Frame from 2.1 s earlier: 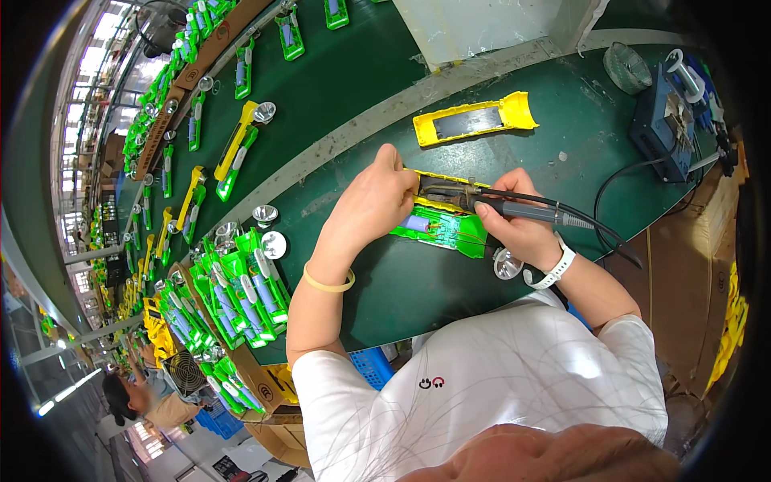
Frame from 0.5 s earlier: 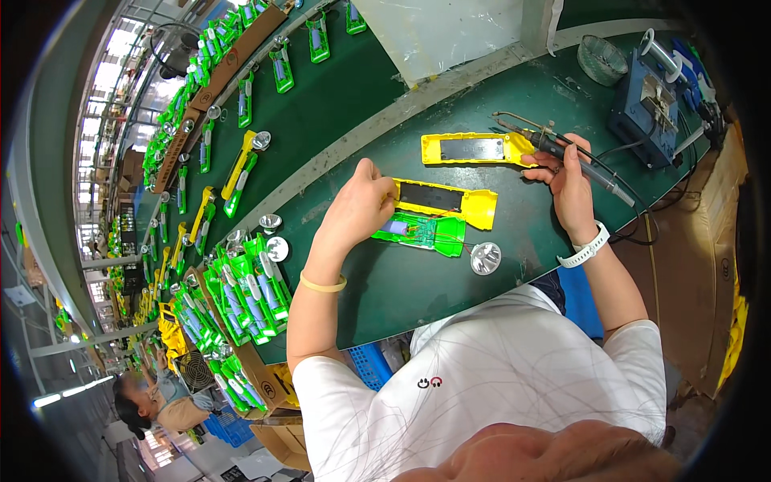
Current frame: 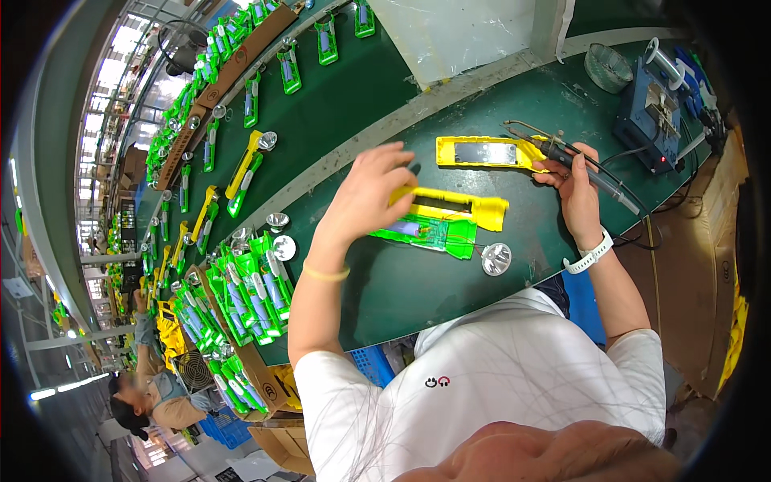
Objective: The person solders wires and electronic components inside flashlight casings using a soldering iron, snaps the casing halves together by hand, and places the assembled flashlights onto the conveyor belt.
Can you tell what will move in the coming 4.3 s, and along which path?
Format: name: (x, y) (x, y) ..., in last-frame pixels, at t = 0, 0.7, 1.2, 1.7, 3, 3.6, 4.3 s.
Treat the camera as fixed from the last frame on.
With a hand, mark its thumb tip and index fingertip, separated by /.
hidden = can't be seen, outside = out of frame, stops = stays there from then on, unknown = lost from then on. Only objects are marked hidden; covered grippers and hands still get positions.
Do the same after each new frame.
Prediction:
soldering iron: (572, 161) (573, 168) (571, 172) (546, 165) (524, 219) (530, 217) (533, 216)
yellow flashlight casing half: (451, 205) (332, 83) stops
green flashlight casing half with battery: (428, 233) (322, 110) stops
yellow flashlight casing half: (490, 153) (493, 149) (484, 148) (428, 193) stops
green flashlight casing half with battery: (289, 69) (289, 69) (297, 79) (423, 225) (432, 226) stops
left hand: (408, 203)/(410, 188) (307, 79)/(296, 89) (313, 122)/(297, 110) (396, 248)/(390, 215) (426, 234)/(423, 229) (427, 234)/(423, 228) (414, 251)/(418, 238)
right hand: (581, 156)/(566, 146) (583, 167)/(571, 156) (571, 167)/(558, 157) (552, 160)/(536, 153) (497, 224)/(508, 212) (507, 221)/(516, 206) (512, 218)/(523, 206)

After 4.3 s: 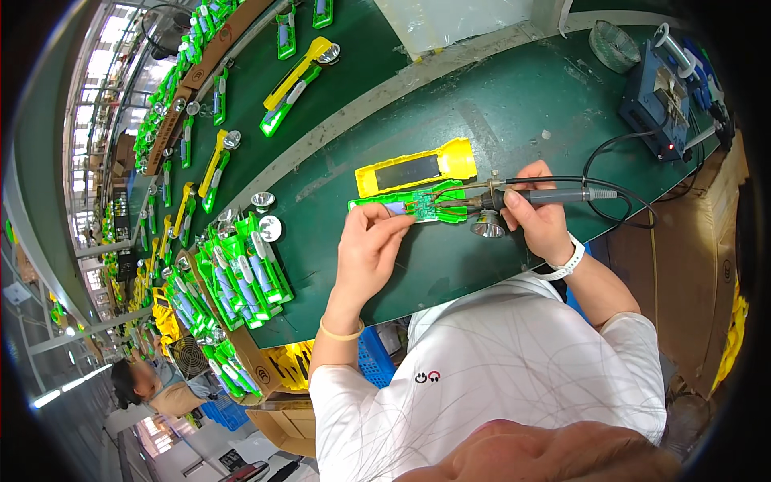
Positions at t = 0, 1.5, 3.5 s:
left hand: (401, 231)/(405, 218) (411, 216)/(411, 210) (403, 226)/(414, 216)

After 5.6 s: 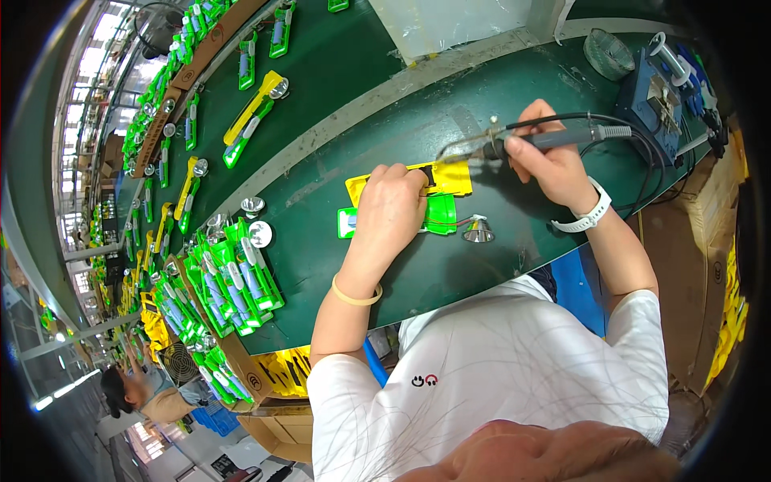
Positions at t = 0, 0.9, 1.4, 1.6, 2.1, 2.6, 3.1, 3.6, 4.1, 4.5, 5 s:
soldering iron: (536, 141) (523, 161) (477, 180) (470, 185) (462, 186) (459, 184) (504, 169) (473, 186) (458, 189) (507, 158) (510, 166)
yellow flashlight casing half: (419, 180) (428, 190) (407, 185) (407, 185) (403, 187) (404, 187) (422, 187) (412, 186) (407, 187) (421, 186) (421, 188)
left hand: (415, 191)/(420, 186) (399, 226)/(394, 203) (372, 196)/(374, 189) (366, 198)/(368, 191) (366, 201)/(370, 195) (365, 198)/(369, 193) (365, 198)/(368, 193) (366, 198)/(369, 192) (367, 199)/(370, 191) (365, 198)/(368, 190) (364, 201)/(367, 196)
right hand: (505, 144)/(518, 136) (505, 160)/(513, 152) (452, 185)/(467, 171) (444, 192)/(458, 177) (436, 195)/(451, 181) (431, 192)/(445, 177) (480, 171)/(492, 160) (447, 193)/(460, 178) (432, 199)/(445, 182) (488, 159)/(498, 149) (493, 164)/(502, 156)

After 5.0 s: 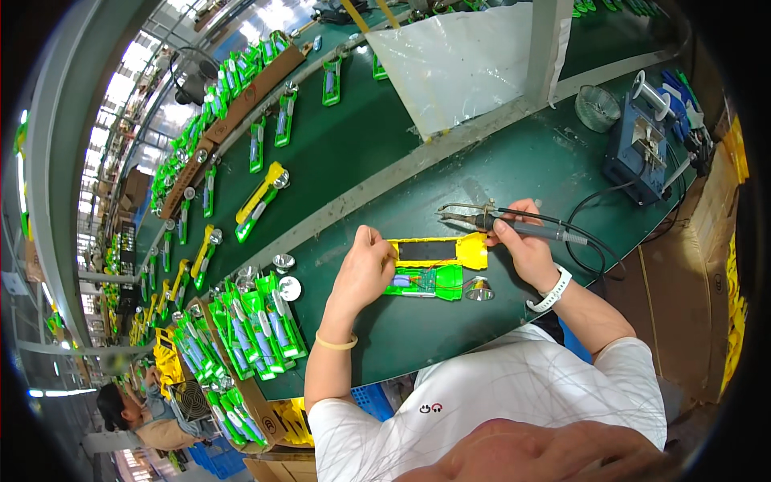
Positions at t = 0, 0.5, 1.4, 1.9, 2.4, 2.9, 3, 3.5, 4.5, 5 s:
soldering iron: (512, 225) (546, 218) (561, 217) (544, 212) (547, 216) (551, 221) (547, 221) (551, 209) (551, 221) (565, 205)
yellow flashlight casing half: (436, 251) (438, 246) (439, 280) (317, 141) (320, 128) stops
green flashlight casing half with battery: (419, 282) (419, 282) (437, 299) (315, 164) (311, 156) stops
left hand: (387, 263)/(389, 258) (389, 259)/(391, 254) (402, 303)/(400, 271) (316, 160)/(297, 140) outside/(698, 309) outside/(559, 445) outside/(370, 478) (116, 314)/(87, 233) (166, 289)/(126, 178) outside
right hand: (497, 225)/(505, 218) (539, 214)/(544, 207) (558, 212)/(559, 205) (544, 207)/(546, 203) (560, 213)/(561, 208) (545, 218)/(549, 213) (542, 214)/(545, 210) (550, 202)/(551, 200) (548, 205)/(552, 200) (549, 199)/(547, 192)

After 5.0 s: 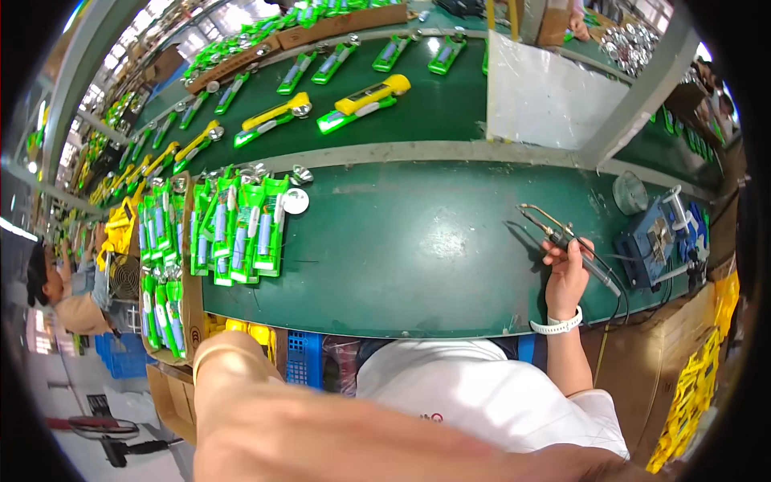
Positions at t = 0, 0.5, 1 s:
soldering iron: (573, 251) (573, 236) (569, 220)
empty cardboard box: (198, 429) (198, 429) (224, 426)
left hand: outside (175, 478)/(157, 465) (225, 463)/(229, 463)
right hand: (563, 239)/(562, 234) (579, 233)/(570, 230) (576, 220)/(563, 220)

